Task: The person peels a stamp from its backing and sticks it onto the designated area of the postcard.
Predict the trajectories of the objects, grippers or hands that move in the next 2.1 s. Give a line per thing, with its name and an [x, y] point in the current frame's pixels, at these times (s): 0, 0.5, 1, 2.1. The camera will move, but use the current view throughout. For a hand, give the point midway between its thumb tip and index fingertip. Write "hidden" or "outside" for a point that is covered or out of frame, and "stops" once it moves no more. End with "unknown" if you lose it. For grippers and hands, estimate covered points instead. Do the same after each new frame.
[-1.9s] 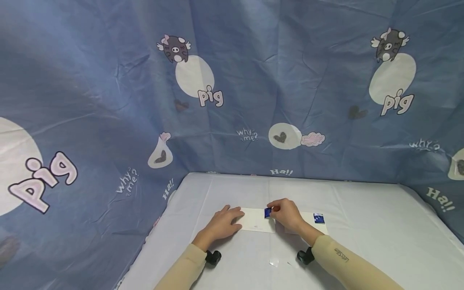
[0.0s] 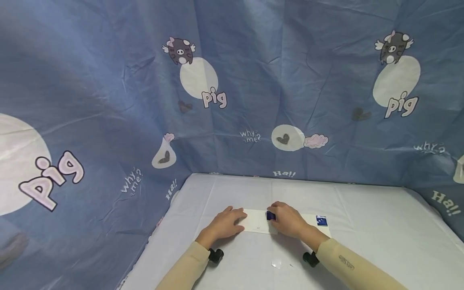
right hand: [265, 215] [261, 225] [262, 232] [265, 231]

